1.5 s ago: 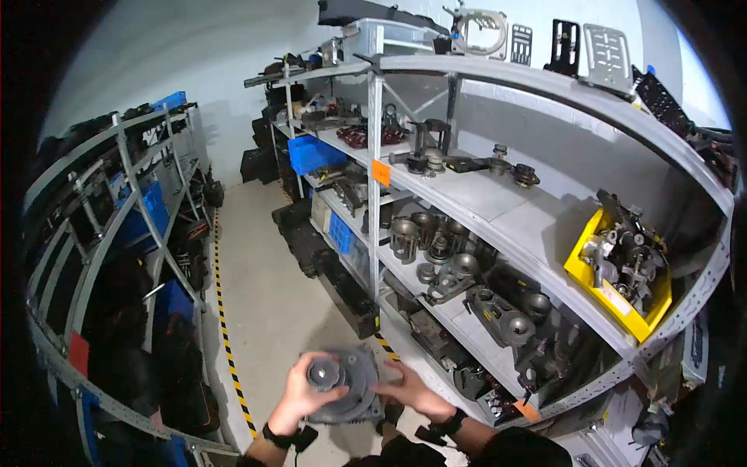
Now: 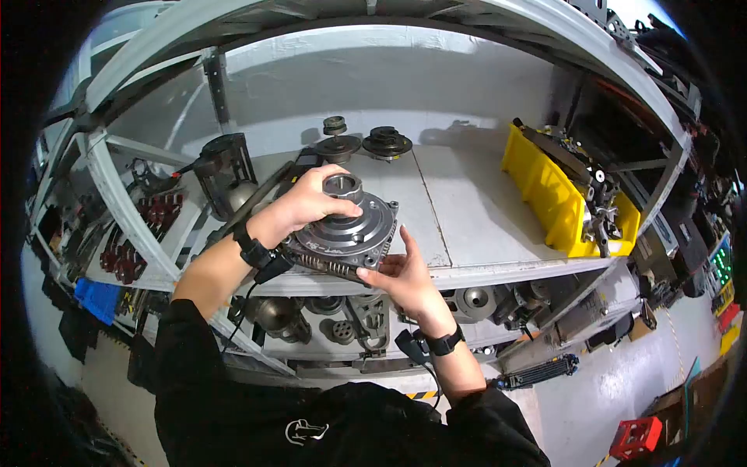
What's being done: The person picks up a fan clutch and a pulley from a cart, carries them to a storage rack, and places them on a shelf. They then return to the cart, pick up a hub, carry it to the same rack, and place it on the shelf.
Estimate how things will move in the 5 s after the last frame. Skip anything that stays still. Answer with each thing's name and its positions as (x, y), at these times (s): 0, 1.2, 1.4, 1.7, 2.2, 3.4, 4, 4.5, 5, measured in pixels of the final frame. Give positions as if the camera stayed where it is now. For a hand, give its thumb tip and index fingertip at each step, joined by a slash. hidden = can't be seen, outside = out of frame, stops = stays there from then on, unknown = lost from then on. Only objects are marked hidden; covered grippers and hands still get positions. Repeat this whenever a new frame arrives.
silver geared fan clutch with square base: (345, 230) (337, 176) (336, 172) (335, 167) (337, 165) (334, 167) (334, 167) hidden hidden
left hand: (358, 213)/(356, 185) (350, 162)/(345, 147) (348, 157)/(342, 144) (348, 148)/(340, 138) (349, 144)/(338, 134) (303, 383)/(306, 386) (353, 398)/(348, 399) (458, 407)/(454, 404) (520, 414)/(515, 409)
right hand: (361, 274)/(404, 231) (348, 204)/(380, 165) (347, 200)/(379, 162) (355, 185)/(379, 149) (357, 182)/(377, 146) (441, 384)/(450, 374) (497, 443)/(491, 445) outside outside

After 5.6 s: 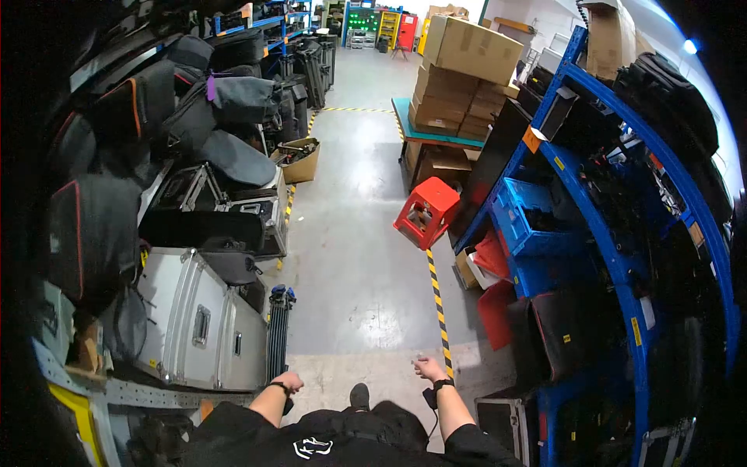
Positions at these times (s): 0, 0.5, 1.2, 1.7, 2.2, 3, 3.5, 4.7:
left hand: (301, 386)/(300, 388) (335, 304)/(332, 307) (305, 235)/(301, 240) (312, 164)/(312, 167) (310, 138)/(307, 140) (323, 100)/(321, 101) (359, 86)/(358, 88) (414, 79)/(412, 80)
right hand: (413, 364)/(415, 363) (470, 361)/(472, 358) (353, 176)/(355, 179) (378, 149)/(380, 153) (387, 139)/(388, 141) (385, 95)/(386, 97) (401, 107)/(400, 110) (442, 89)/(441, 92)

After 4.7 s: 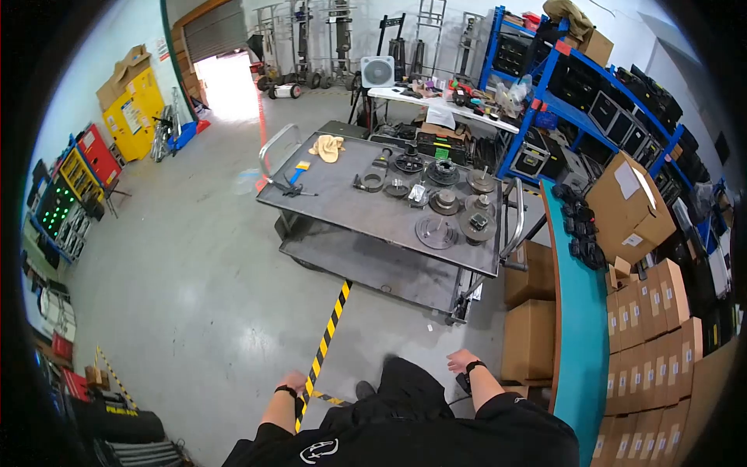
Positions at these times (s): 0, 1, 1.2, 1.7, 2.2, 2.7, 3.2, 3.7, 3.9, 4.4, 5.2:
black round hub with central shaft: (409, 162) (409, 162) (409, 162) (411, 163) (410, 131) (392, 170) (432, 258) (461, 401) (472, 438) outside hidden
left hand: (305, 382)/(304, 386) (405, 160)/(397, 147) (415, 153)/(412, 133) (415, 148)/(419, 143) (407, 114)/(411, 111) (393, 131)/(400, 128) (441, 224)/(451, 230) (481, 400)/(486, 418) (498, 446)/(500, 464) outside unknown
right hand: (446, 356)/(448, 359) (421, 211)/(428, 209) (428, 214)/(440, 216) (404, 205)/(416, 210) (392, 192)/(404, 192) (370, 166)/(421, 158) (400, 253)/(467, 269) (431, 390)/(480, 437) (451, 429)/outside outside unknown

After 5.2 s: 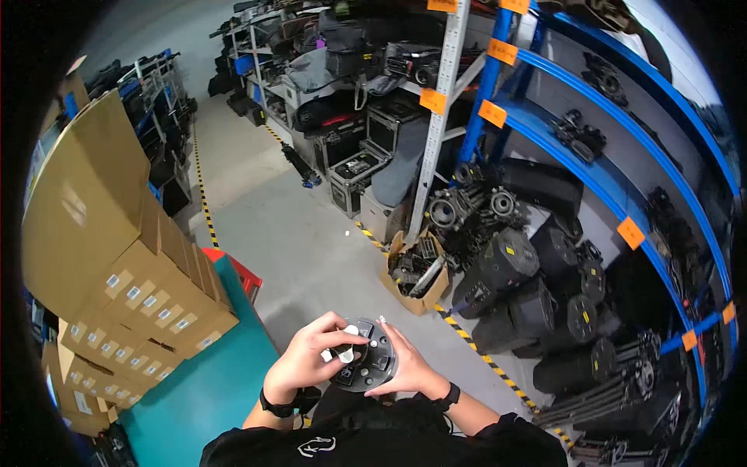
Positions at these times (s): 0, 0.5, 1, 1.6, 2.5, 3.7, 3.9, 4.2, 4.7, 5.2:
black round hub with central shaft: (362, 355) (309, 230) (245, 164) (220, 132) (207, 104) (220, 75) (221, 70) (227, 60) (244, 49) (257, 42)
left hand: (341, 358)/(363, 340) (295, 217)/(302, 203) (231, 155)/(236, 143) (210, 127)/(215, 119) (204, 99)/(204, 96) (216, 72)/(218, 69) (217, 68)/(219, 65) (223, 58)/(224, 55) (242, 45)/(242, 43) (256, 38)/(257, 36)
right hand: (370, 392)/(382, 321) (321, 260)/(324, 208) (257, 182)/(256, 151) (229, 140)/(224, 126) (213, 108)/(212, 99) (223, 78)/(224, 71) (224, 73)/(225, 66) (228, 65)/(232, 55) (243, 54)/(250, 44) (254, 46)/(263, 38)

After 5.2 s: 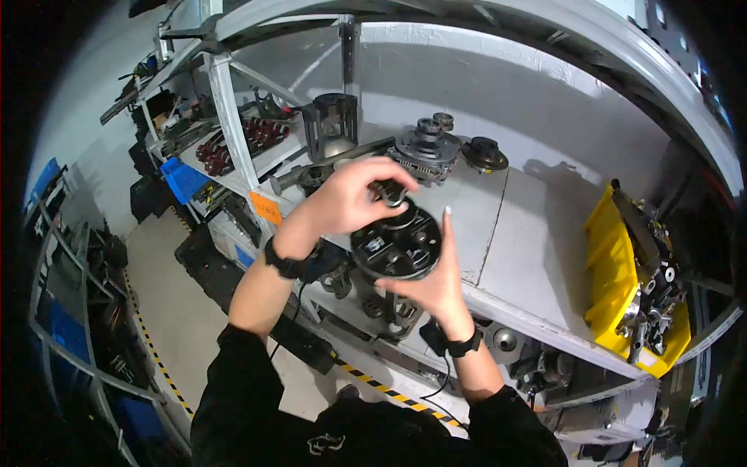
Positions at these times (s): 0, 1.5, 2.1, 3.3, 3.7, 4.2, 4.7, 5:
black round hub with central shaft: (396, 241) (394, 181) (389, 186) hidden hidden hidden hidden hidden
left hand: (402, 207)/(410, 188) (411, 160)/(422, 148) (393, 162)/(407, 134) outside outside outside outside outside
right hand: (387, 281)/(454, 211) (374, 206)/(439, 183) (383, 232)/(440, 203) outside outside outside outside unknown

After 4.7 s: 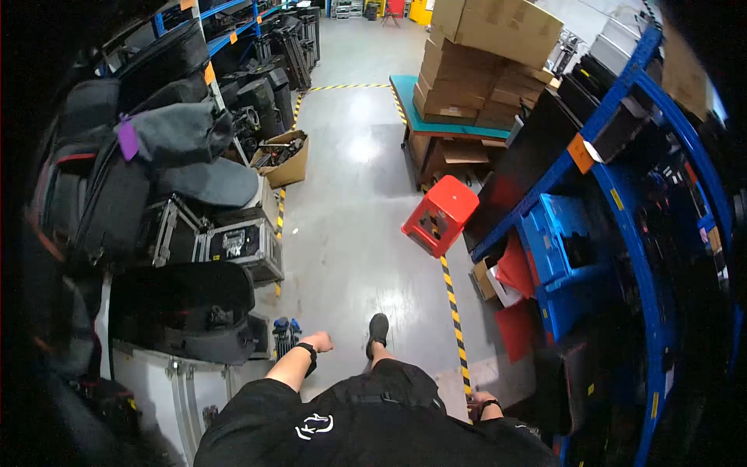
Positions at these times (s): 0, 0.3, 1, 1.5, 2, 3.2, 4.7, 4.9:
left hand: (332, 346)/(328, 345) (314, 289)/(310, 294) (294, 179)/(291, 185) (302, 120)/(300, 123) (310, 90)/(309, 91) (374, 49)/(372, 51) (468, 43)/(469, 45) (475, 46)/(478, 48)
right hand: (466, 393)/(468, 396) (453, 287)/(457, 291) (382, 148)/(385, 153) (386, 115)/(390, 118) (367, 66)/(369, 69) (413, 51)/(415, 55) (473, 45)/(475, 49) (475, 44)/(477, 48)

